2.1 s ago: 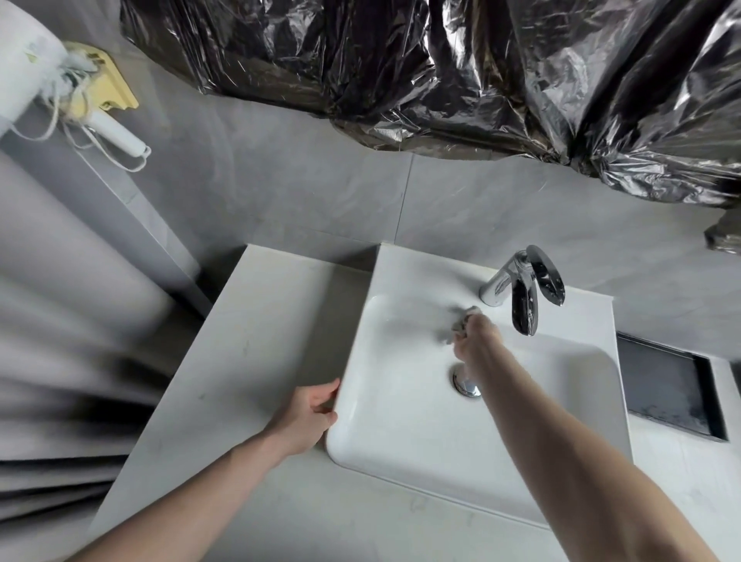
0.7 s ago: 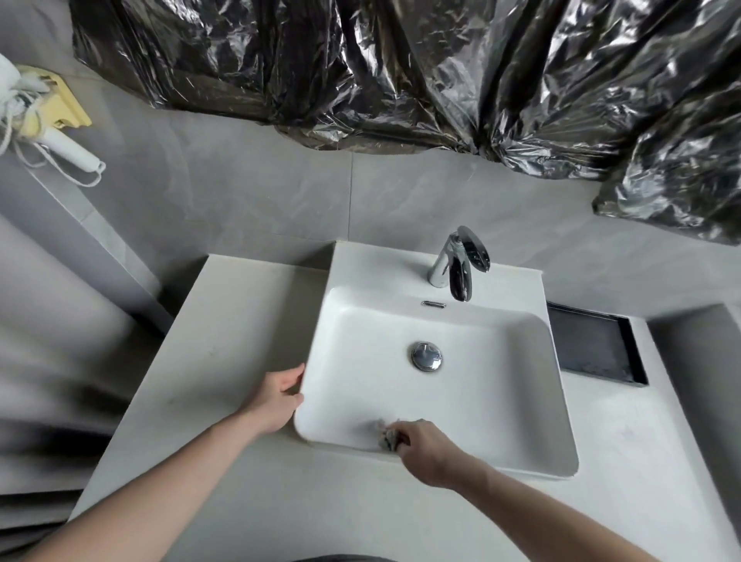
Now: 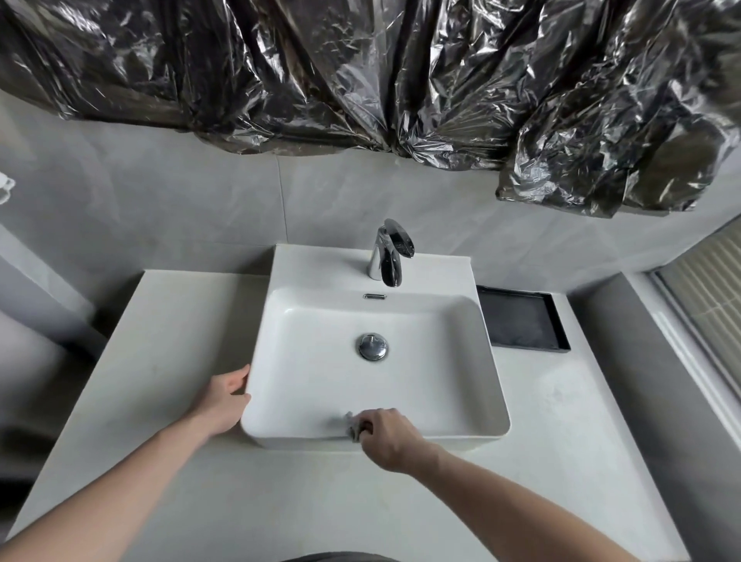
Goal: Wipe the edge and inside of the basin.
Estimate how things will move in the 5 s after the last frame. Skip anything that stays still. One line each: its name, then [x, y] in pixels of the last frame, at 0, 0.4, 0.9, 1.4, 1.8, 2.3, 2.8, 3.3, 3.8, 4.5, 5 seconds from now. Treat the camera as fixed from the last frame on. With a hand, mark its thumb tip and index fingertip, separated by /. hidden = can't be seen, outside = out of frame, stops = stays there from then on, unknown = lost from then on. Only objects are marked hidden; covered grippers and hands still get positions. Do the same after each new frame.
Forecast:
small grey cloth: [355, 426] [481, 414] [466, 313] [427, 304] [358, 299] [372, 304] [320, 297] [328, 263] [328, 266] [407, 248] [393, 241]
left hand: [248, 400]/[247, 368] [246, 403]/[246, 370] [246, 403]/[247, 371] [246, 402]/[250, 369] [244, 402]/[247, 369] [246, 400]/[250, 369] [243, 402]/[249, 371] [241, 401]/[252, 369] [239, 396]/[253, 364] [242, 400]/[269, 370] [247, 400]/[259, 370]
right hand: [373, 436]/[360, 447] [492, 416]/[489, 424] [473, 326]/[471, 329] [426, 307]/[423, 303] [358, 302]/[355, 296] [367, 301]/[364, 307] [318, 292]/[317, 296] [334, 273]/[321, 269] [338, 267]/[328, 269] [418, 264]/[403, 244] [408, 266]/[384, 249]

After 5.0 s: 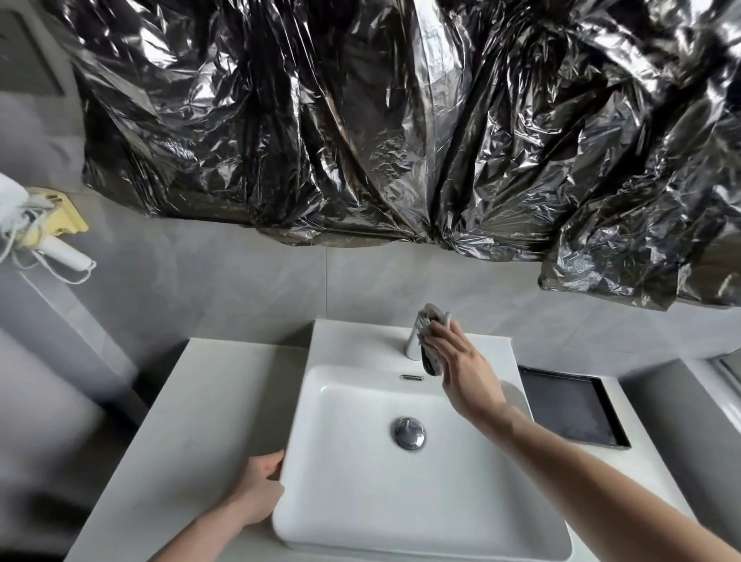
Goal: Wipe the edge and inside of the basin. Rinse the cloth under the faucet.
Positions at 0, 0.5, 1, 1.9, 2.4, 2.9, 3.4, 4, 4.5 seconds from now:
small grey cloth: [435, 328] [442, 367] [425, 376] [427, 368] [410, 398] [501, 456] [518, 440] [517, 428] [489, 437]
left hand: [282, 497]/[294, 458] [280, 499]/[290, 458] [273, 495]/[284, 453] [276, 500]/[296, 456] [282, 486]/[302, 449] [453, 351]/[447, 346] [448, 335]/[451, 350] [448, 327]/[453, 342] [477, 433]/[466, 445]
right hand: [450, 355]/[426, 335] [454, 376]/[434, 341] [429, 380]/[413, 362] [438, 386]/[421, 369] [421, 424]/[400, 402] [499, 452]/[494, 454] [517, 435]/[513, 434] [520, 401]/[522, 429] [496, 440]/[492, 396]

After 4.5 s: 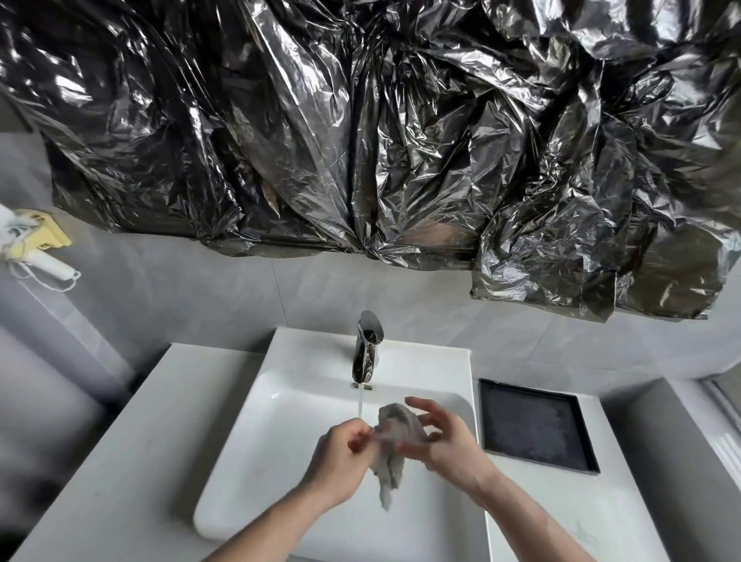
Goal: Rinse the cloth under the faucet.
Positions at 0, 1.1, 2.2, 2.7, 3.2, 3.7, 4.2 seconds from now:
small grey cloth: [393, 446] [381, 429] [380, 415] [331, 414] [374, 412] [366, 409] [355, 419]
left hand: [381, 441]/[371, 453] [348, 412]/[344, 424] [363, 384]/[367, 392] [331, 382]/[335, 389] [363, 424]/[364, 404] [345, 391]/[357, 394] [324, 406]/[314, 395]
right hand: [394, 448]/[403, 405] [412, 405]/[417, 428] [409, 391]/[399, 397] [353, 432]/[345, 422] [378, 404]/[372, 407] [379, 436]/[384, 404] [361, 402]/[359, 410]

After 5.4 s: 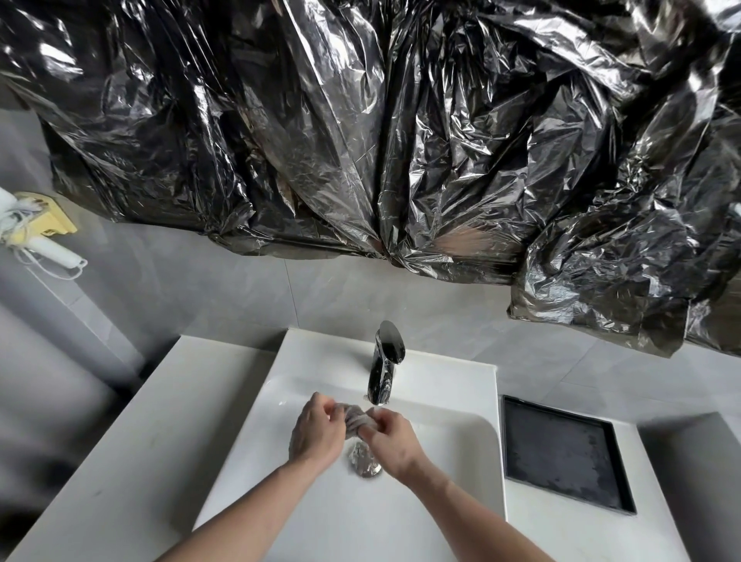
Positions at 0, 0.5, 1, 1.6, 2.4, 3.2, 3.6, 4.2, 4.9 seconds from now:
small grey cloth: [358, 422] [373, 438] [380, 421] [387, 426] [415, 465] hidden hidden [431, 447] [418, 443]
left hand: [339, 407]/[336, 407] [362, 397]/[371, 412] [328, 429]/[357, 424] [357, 386]/[400, 344] [362, 436]/[408, 397] [381, 434]/[394, 428] [389, 446]/[394, 434] [400, 448]/[432, 416] [390, 484]/[395, 474]
right hand: [362, 429]/[366, 437] [385, 422]/[370, 438] [366, 427]/[370, 434] [377, 440]/[382, 437] [399, 489]/[409, 474] [416, 460]/[407, 463] [434, 447]/[418, 432] [409, 492]/[442, 486] [433, 439]/[429, 439]

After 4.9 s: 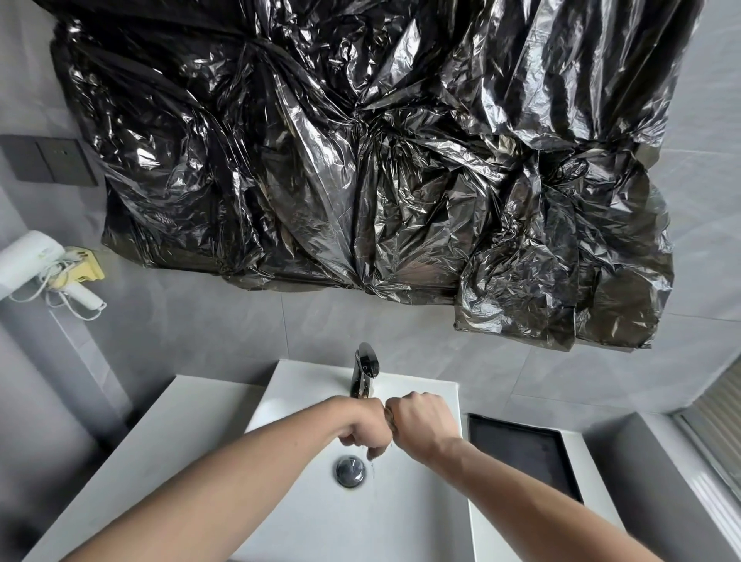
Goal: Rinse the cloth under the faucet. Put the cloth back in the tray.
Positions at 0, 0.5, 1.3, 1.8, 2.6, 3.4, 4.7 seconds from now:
small grey cloth: [389, 419] [396, 403] [384, 407] [387, 413] [390, 401] [394, 453] outside
left hand: [368, 452]/[372, 443] [373, 418]/[391, 371] [367, 417]/[369, 414] [380, 458]/[382, 441] [383, 404]/[381, 391] [366, 446]/[355, 446] outside
right hand: [400, 415]/[398, 419] [395, 414]/[414, 415] [396, 407]/[388, 408] [401, 433]/[406, 426] [385, 415]/[404, 398] [411, 440]/[408, 465] [433, 549]/outside

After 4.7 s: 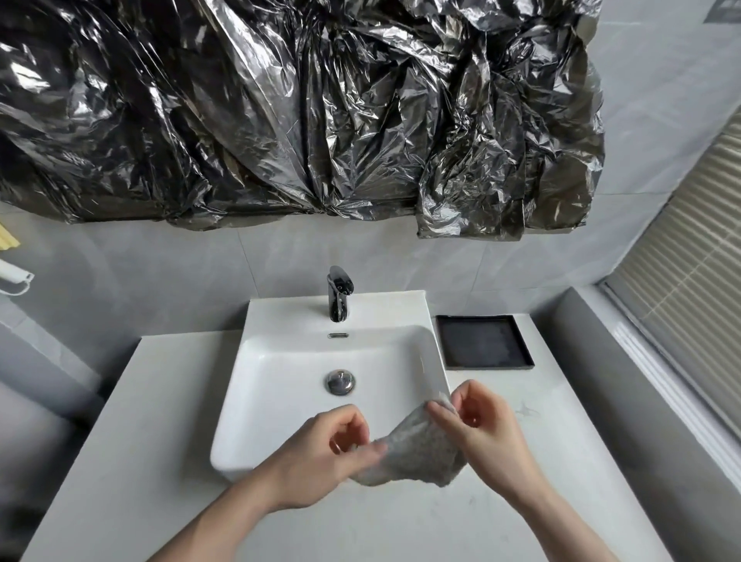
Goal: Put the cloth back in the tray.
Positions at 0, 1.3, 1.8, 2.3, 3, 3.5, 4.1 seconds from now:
small grey cloth: [415, 448] [515, 474] [564, 464] [555, 464] [545, 516] [539, 515] [510, 520]
left hand: [388, 444]/[363, 446] [541, 432]/[545, 434] [529, 422]/[534, 422] [532, 494]/[525, 489] [496, 521]/[484, 506] outside/[511, 532] outside/[492, 545]
right hand: [430, 407]/[456, 421] [543, 463]/[523, 428] [586, 448]/[592, 443] [617, 484]/[601, 485] [575, 469]/[556, 460] [581, 494]/[580, 493] [520, 536]/[503, 516]

